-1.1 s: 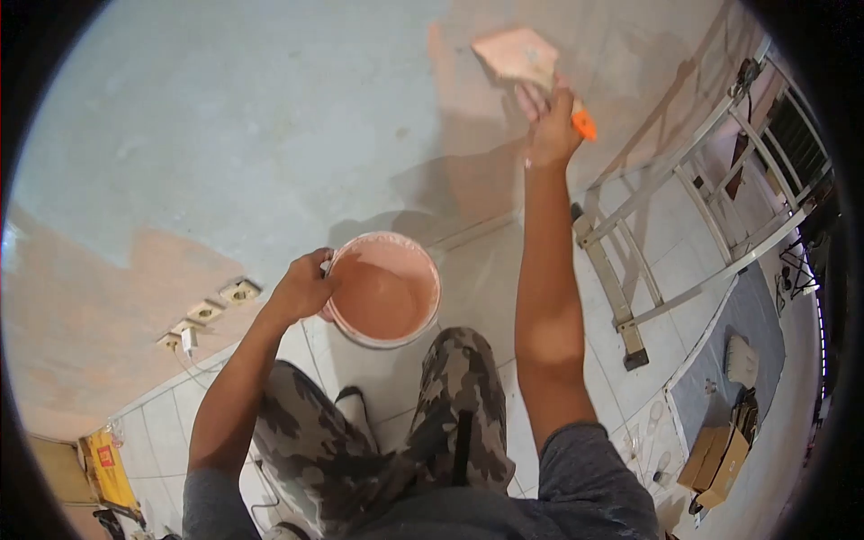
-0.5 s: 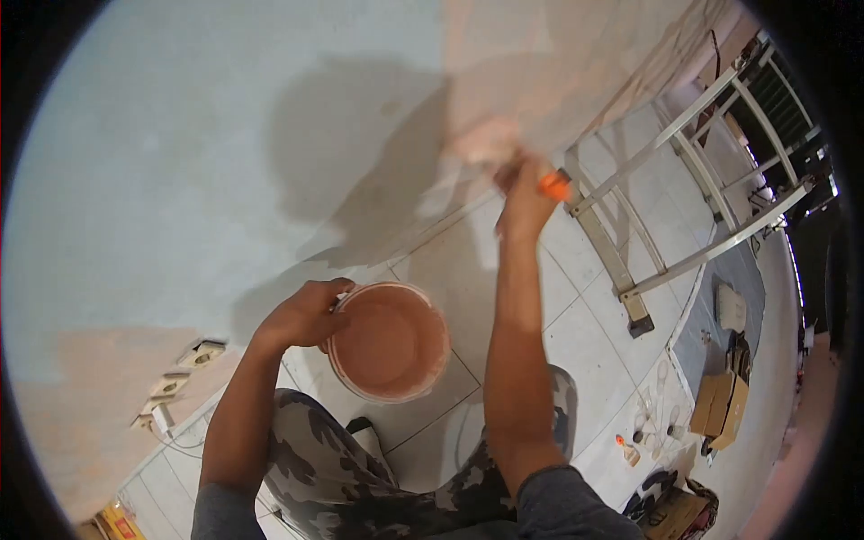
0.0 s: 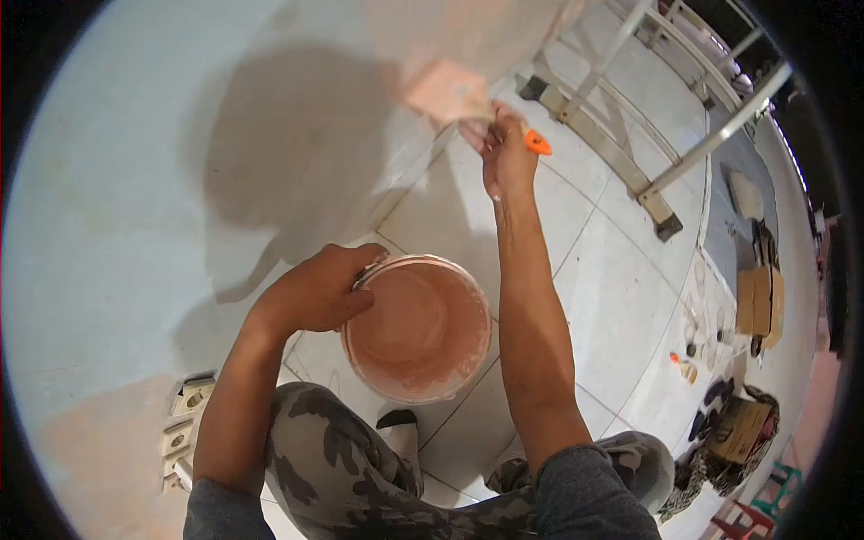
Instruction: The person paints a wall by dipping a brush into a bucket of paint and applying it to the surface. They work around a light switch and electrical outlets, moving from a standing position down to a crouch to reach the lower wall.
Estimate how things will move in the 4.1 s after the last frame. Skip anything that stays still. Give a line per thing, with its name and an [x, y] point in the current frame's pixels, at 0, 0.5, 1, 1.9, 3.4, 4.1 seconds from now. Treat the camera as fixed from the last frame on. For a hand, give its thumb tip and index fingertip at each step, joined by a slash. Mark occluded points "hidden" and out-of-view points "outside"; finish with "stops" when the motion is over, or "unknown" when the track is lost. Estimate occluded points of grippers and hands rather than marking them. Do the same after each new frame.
white bucket of peach paint: [416, 328] [383, 391] [356, 350] [329, 380] [343, 381] [374, 357]
paintbrush with orange-tipped handle: [475, 107] [502, 133] [439, 159] [464, 147] [435, 219] [482, 141]
left hand: [365, 299]/[385, 268] [295, 393]/[309, 346] [264, 358]/[284, 301] [251, 376]/[267, 332] [275, 372]/[284, 331] [323, 357]/[328, 330]
right hand: [506, 111]/[495, 103] [505, 138]/[503, 129] [439, 170]/[436, 162] [473, 149]/[475, 137] [458, 224]/[448, 210] [495, 146]/[494, 136]

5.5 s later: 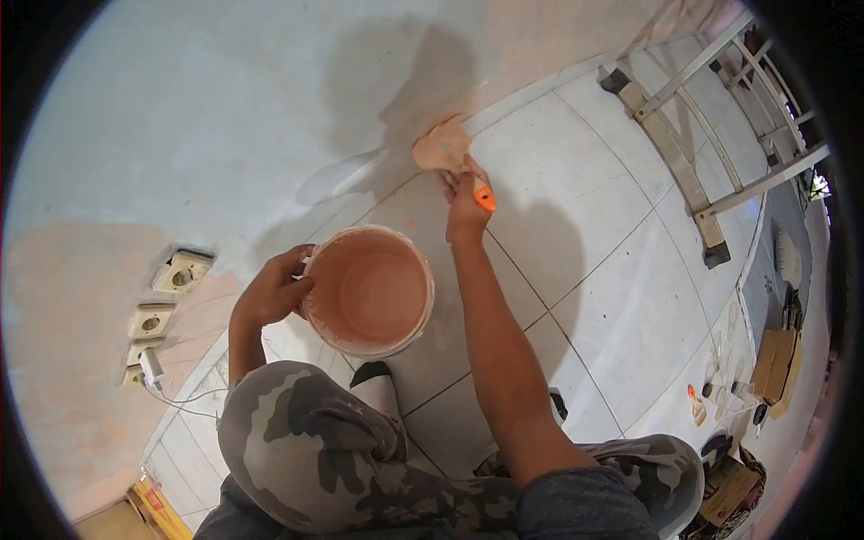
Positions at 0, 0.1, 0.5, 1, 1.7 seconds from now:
white bucket of peach paint: [367, 290] [352, 291] [344, 280] [380, 268] [374, 265]
paintbrush with orange-tipped handle: [455, 162] [437, 177] [519, 135] [367, 263] [388, 253]
left hand: [312, 281]/[325, 254] [298, 281]/[311, 254] [292, 274]/[302, 253] [339, 270]/[336, 248] [331, 278]/[331, 258]
right hand: [466, 170]/[463, 158] [450, 184]/[449, 172] [548, 142]/[532, 132] [374, 273]/[373, 267] [400, 247]/[391, 248]

